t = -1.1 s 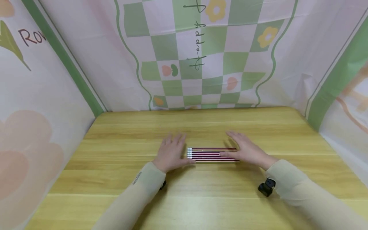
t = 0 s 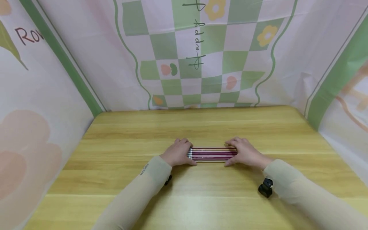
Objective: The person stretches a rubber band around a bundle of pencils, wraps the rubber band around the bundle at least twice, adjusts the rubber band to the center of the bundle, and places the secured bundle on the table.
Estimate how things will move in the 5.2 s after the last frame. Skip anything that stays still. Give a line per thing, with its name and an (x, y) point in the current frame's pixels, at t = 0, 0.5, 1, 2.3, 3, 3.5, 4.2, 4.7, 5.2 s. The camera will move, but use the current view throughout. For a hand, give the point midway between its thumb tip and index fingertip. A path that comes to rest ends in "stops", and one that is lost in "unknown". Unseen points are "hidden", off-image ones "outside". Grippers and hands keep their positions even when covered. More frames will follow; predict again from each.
bundle of red pencils: (213, 155) (213, 155) (213, 155) (212, 156) (212, 144) (212, 143) (211, 144) (211, 145) (210, 147)
left hand: (203, 155) (203, 156) (203, 156) (201, 161) (201, 145) (202, 143) (207, 144) stops
right hand: (232, 153) (232, 156) (232, 156) (235, 160) (232, 144) (235, 143) (232, 143) (228, 145) (228, 147)

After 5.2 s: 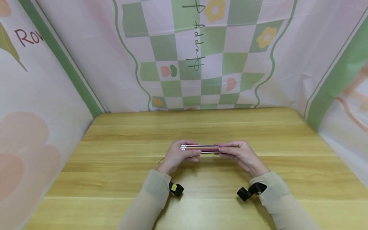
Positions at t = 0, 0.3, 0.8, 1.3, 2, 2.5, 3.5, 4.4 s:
tan rubber band: hidden hidden (167, 167) (167, 167) (167, 167) (168, 168) (173, 161) (176, 157)
left hand: (207, 148) (206, 148) (198, 145) (186, 141) (178, 155) (177, 162) (184, 159) (186, 154)

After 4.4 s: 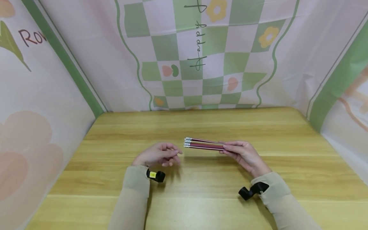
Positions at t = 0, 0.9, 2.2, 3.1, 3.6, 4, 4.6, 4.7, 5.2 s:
bundle of red pencils: (213, 146) (213, 145) (210, 148) (210, 147) (210, 140) (210, 139) (210, 140) stops
tan rubber band: (178, 157) (175, 151) (191, 147) (190, 147) (196, 143) stops
left hand: (187, 154) (183, 150) (207, 149) (207, 146) (212, 147) (213, 148) (208, 145) stops

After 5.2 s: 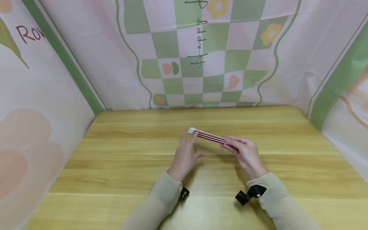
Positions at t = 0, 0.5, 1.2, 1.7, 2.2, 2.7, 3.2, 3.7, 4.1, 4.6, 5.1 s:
bundle of red pencils: (213, 139) (212, 144) (212, 147) (211, 145) (210, 143) (210, 141) (209, 141) (208, 139) (208, 138) (211, 136) (215, 136)
tan rubber band: (198, 139) (198, 142) (195, 147) (196, 145) (199, 142) (199, 141) (199, 141) (202, 141) (202, 139) (200, 136) (201, 136)
left hand: (210, 141) (206, 146) (207, 151) (207, 147) (206, 144) (212, 152) (210, 148) (204, 141) (200, 139) (201, 132) (202, 133)

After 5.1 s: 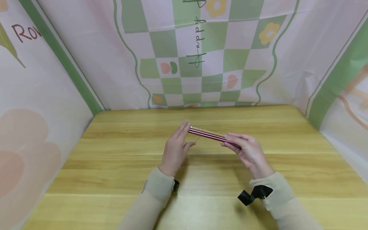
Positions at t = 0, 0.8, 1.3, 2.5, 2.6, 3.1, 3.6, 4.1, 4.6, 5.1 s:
bundle of red pencils: (213, 136) (213, 140) (214, 141) (213, 145) (212, 145) (212, 144) (211, 144) (209, 148) stops
tan rubber band: (200, 136) (198, 138) (200, 141) (199, 145) (199, 145) (200, 144) (198, 144) (199, 148) (199, 147) (202, 150)
left hand: (200, 133) (201, 137) (201, 142) (209, 147) (210, 147) (208, 145) (207, 146) (211, 149) (208, 148) (213, 150)
right hand: (234, 136) (235, 137) (237, 138) (233, 140) (232, 140) (232, 140) (231, 140) (226, 143) (226, 142) (223, 145)

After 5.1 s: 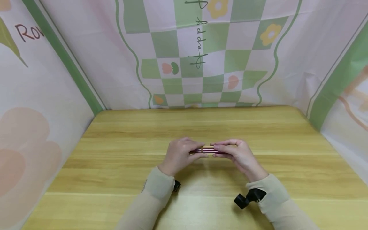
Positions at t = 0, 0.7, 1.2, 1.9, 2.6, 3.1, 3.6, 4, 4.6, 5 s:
bundle of red pencils: (208, 150) (207, 151) (207, 150) (207, 142) (207, 144) (206, 144) (204, 146) (204, 145) (205, 150) (207, 154)
tan rubber band: (203, 150) (203, 151) (203, 150) (204, 142) (204, 144) (203, 145) (201, 146) (202, 145) (203, 150) (204, 154)
left hand: (213, 151) (216, 151) (212, 150) (189, 138) (193, 135) (194, 136) (192, 140) (197, 144) (195, 151) (195, 157)
right hand: (223, 145) (222, 146) (223, 144) (235, 132) (232, 134) (230, 137) (229, 140) (230, 141) (228, 149) (228, 152)

